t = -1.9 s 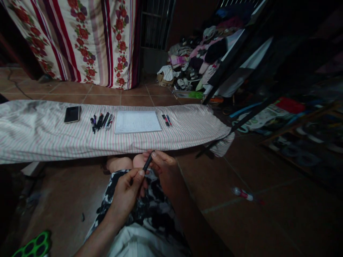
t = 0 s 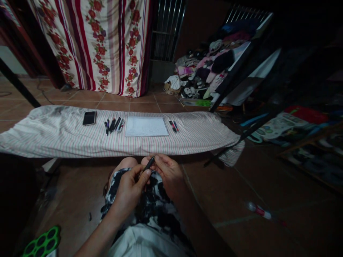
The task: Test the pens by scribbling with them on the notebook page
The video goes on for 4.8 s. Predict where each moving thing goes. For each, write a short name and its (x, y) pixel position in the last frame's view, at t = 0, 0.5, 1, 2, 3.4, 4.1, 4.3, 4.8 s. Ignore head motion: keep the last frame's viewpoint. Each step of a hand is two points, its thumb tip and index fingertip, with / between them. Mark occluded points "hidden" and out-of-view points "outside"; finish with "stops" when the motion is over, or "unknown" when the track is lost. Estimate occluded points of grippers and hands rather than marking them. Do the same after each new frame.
black pen barrel: (146, 168) (150, 165) (151, 165) (154, 166) (152, 162) stops
short black pen end piece: (151, 162) (155, 159) (156, 159) (159, 158) (157, 152) stops
left hand: (153, 169)/(152, 175) (154, 168)/(156, 163) (156, 167)/(157, 163) (160, 167)/(163, 171) (158, 163)/(156, 172) (157, 166)/(154, 174) stops
right hand: (155, 157)/(150, 157) (157, 155)/(154, 156) (159, 154)/(155, 155) (162, 150)/(159, 154) (156, 154)/(159, 146) (154, 156)/(157, 146) stops

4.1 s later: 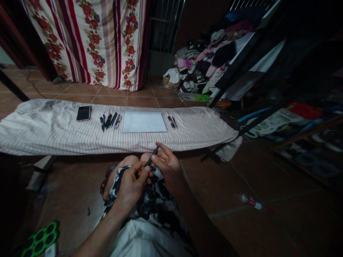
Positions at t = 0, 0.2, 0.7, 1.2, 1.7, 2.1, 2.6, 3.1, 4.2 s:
black pen barrel: (148, 163) (146, 162) (147, 161) (148, 163) (149, 159) (149, 141) (148, 120) (144, 122) hidden
short black pen end piece: (154, 152) (152, 151) (153, 151) (155, 152) (154, 149) (153, 132) (152, 114) (147, 117) (150, 117)
left hand: (155, 166)/(152, 173) (152, 165)/(151, 172) (152, 166)/(151, 172) (154, 166)/(152, 173) (154, 163)/(153, 163) (153, 143)/(153, 146) (149, 119)/(147, 121) (147, 121)/(145, 123) unknown
right hand: (152, 155)/(155, 143) (152, 155)/(157, 141) (152, 155)/(157, 142) (152, 155)/(155, 143) (152, 151)/(154, 144) (150, 134)/(151, 132) (150, 114)/(152, 114) (146, 117)/(147, 117) (150, 116)/(150, 116)

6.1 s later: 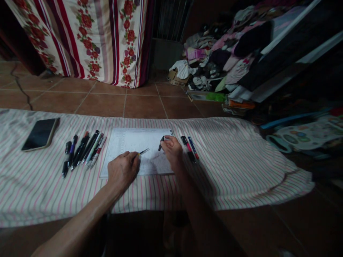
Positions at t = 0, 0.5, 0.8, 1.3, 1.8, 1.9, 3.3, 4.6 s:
black pen barrel: (137, 155) (138, 154) (139, 155) (138, 155) (138, 154) (138, 155) (127, 154) hidden
thin pen ink refill: (144, 151) (144, 151) (145, 152) (144, 152) (144, 152) (144, 152) (153, 147) (136, 155)
left hand: (138, 157)/(138, 157) (139, 157)/(138, 158) (139, 157)/(138, 158) (139, 157)/(137, 159) (139, 157)/(137, 158) (139, 157)/(138, 157) (128, 156)/(127, 155) (133, 193)/(138, 185)
right hand: (161, 141)/(164, 137) (164, 146)/(164, 141) (163, 148)/(162, 143) (169, 143)/(166, 140) (149, 149)/(145, 146) (145, 153)/(141, 148) (158, 147)/(155, 147) (131, 162)/(131, 160)

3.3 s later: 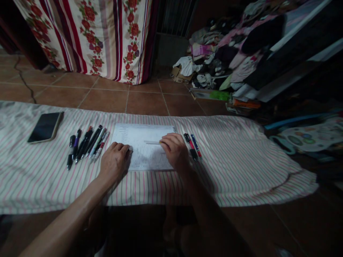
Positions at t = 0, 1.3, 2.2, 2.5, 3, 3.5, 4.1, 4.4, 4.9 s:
thin pen ink refill: (156, 143) (139, 150) (142, 157) (144, 159) (141, 160) (141, 160) (142, 158) (145, 155) (151, 146)
left hand: (131, 151)/(130, 151) (135, 187)/(141, 179) (132, 193)/(140, 183) (131, 194)/(139, 184) (135, 192)/(142, 183) (136, 192)/(143, 181) (136, 190)/(140, 183) (136, 190)/(141, 182) (134, 164)/(132, 161)
right hand: (161, 143)/(158, 143) (134, 157)/(134, 155) (137, 160)/(137, 161) (138, 163)/(138, 165) (134, 165)/(133, 164) (135, 165)/(134, 164) (137, 160)/(137, 161) (139, 157)/(139, 159) (146, 149)/(148, 144)

